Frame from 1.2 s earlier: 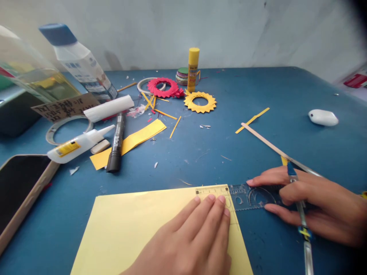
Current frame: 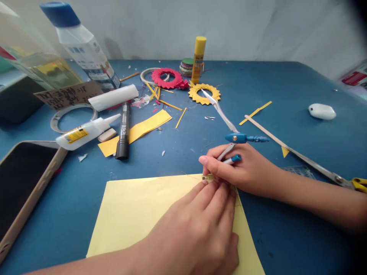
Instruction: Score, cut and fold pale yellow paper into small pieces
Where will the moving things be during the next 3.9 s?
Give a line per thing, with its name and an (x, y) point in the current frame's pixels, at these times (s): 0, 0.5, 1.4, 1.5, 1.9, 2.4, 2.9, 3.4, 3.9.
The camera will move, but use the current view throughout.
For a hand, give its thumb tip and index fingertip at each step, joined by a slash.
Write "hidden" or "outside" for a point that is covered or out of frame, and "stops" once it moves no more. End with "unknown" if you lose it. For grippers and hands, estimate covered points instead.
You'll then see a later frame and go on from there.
pale yellow paper sheet: (158, 212) (160, 211) (160, 208) (160, 210) (157, 212) (153, 216) (158, 218) (173, 255) (170, 215)
clear plastic ruler: (295, 173) (244, 185) (249, 185) (249, 187) (247, 188) (256, 189) (266, 190) (280, 202) (268, 186)
blue and silver drawing compass: (236, 137) (255, 136) (258, 133) (254, 135) (229, 133) (190, 140) (257, 110) (222, 136) (222, 137)
left hand: (236, 230)/(240, 196) (236, 232)/(240, 194) (233, 230)/(238, 194) (236, 232)/(240, 193) (238, 233)/(240, 193) (239, 234)/(236, 198) (238, 237)/(242, 203) (198, 219)/(179, 168) (175, 174)/(161, 166)
right hand: (200, 159)/(209, 177) (219, 159)/(229, 177) (225, 157)/(236, 176) (222, 157)/(233, 177) (212, 155)/(229, 174) (183, 162)/(208, 173) (220, 128)/(227, 146) (235, 153)/(244, 140) (268, 207)/(263, 193)

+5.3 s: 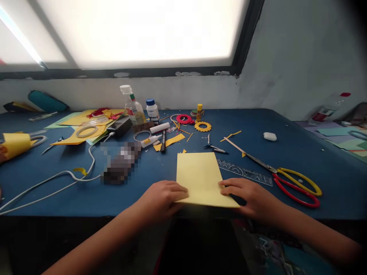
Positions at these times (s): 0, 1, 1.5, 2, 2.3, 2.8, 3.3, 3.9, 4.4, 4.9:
pale yellow paper sheet: (201, 180) (198, 165) (199, 166) (199, 167) (200, 166) (203, 164) (203, 162) (202, 164) (200, 166) (201, 168)
left hand: (184, 203)/(193, 201) (183, 163)/(180, 147) (182, 162)/(182, 153) (181, 162)/(183, 158) (182, 162)/(186, 160) (192, 182)/(193, 168) (191, 182)/(193, 168) (188, 181)/(193, 166) (181, 180)/(194, 163) unknown
right hand: (228, 203)/(220, 195) (210, 159)/(219, 164) (213, 161)/(212, 152) (215, 161)/(212, 156) (214, 162)/(212, 156) (226, 171)/(219, 164) unknown

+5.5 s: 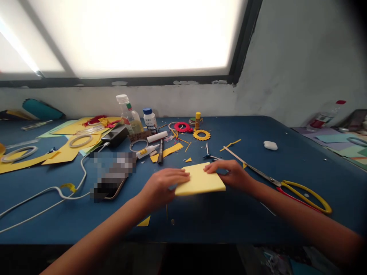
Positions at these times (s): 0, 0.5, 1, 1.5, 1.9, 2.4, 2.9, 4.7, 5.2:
left hand: (183, 188)/(192, 181) (190, 184)/(189, 182) (188, 183)/(187, 173) (189, 182)/(191, 173) (189, 182)/(192, 174) (189, 193)/(193, 177) (188, 194)/(193, 175) unknown
right hand: (211, 176)/(208, 175) (210, 183)/(216, 192) (208, 182)/(218, 186) (208, 179)/(206, 172) (208, 179)/(207, 171) (205, 185)/(199, 177) (204, 204)/(198, 190) (210, 193)/(207, 192) (212, 194)/(207, 189)

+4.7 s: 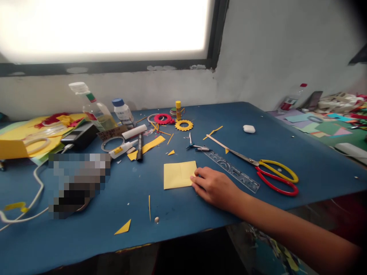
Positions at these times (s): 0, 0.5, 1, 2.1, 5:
pale yellow paper sheet: (180, 174) (183, 174) (181, 161) (191, 171) (133, 125)
right hand: (194, 184)/(192, 183) (195, 184)/(191, 180) (196, 166)/(193, 158) (200, 158)/(195, 161) unknown

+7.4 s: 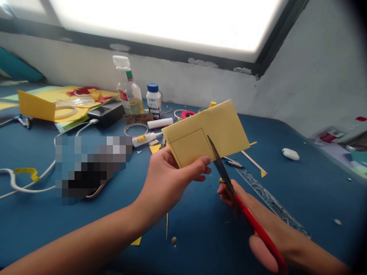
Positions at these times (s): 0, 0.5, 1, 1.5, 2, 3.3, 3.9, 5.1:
pale yellow paper sheet: (205, 134) (206, 134) (206, 134) (206, 134) (206, 134) (192, 135) (208, 166) (212, 197)
scissors with red and yellow handles: (229, 186) (230, 186) (230, 186) (230, 186) (230, 186) (242, 168) (258, 159) (177, 153)
left hand: (214, 158)/(207, 148) (214, 158)/(207, 149) (212, 156)/(208, 150) (213, 157)/(207, 150) (214, 158)/(208, 150) (211, 156)/(208, 151) (218, 167)/(217, 172) (221, 219)/(206, 199)
right hand: (230, 244)/(219, 200) (229, 246)/(219, 201) (228, 246)/(218, 199) (229, 249)/(218, 199) (231, 250)/(219, 202) (275, 209)/(226, 180) (230, 171)/(236, 173) (175, 158)/(187, 152)

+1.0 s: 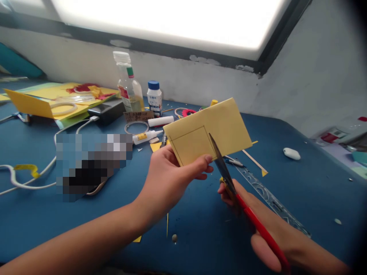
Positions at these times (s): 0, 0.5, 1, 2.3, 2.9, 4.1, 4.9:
pale yellow paper sheet: (208, 132) (208, 132) (208, 132) (193, 133) (209, 164) (212, 196) (207, 189)
scissors with red and yellow handles: (231, 185) (231, 184) (231, 184) (243, 167) (259, 158) (177, 151) (170, 147)
left hand: (214, 154)/(209, 148) (215, 155)/(208, 148) (216, 156)/(210, 148) (213, 155)/(209, 149) (219, 166)/(218, 170) (221, 217)/(207, 198) (230, 228)/(211, 190)
right hand: (229, 244)/(218, 197) (230, 247)/(218, 198) (232, 248)/(220, 201) (277, 208)/(227, 179) (231, 170)/(237, 172) (176, 157)/(188, 150) (166, 151)/(182, 149)

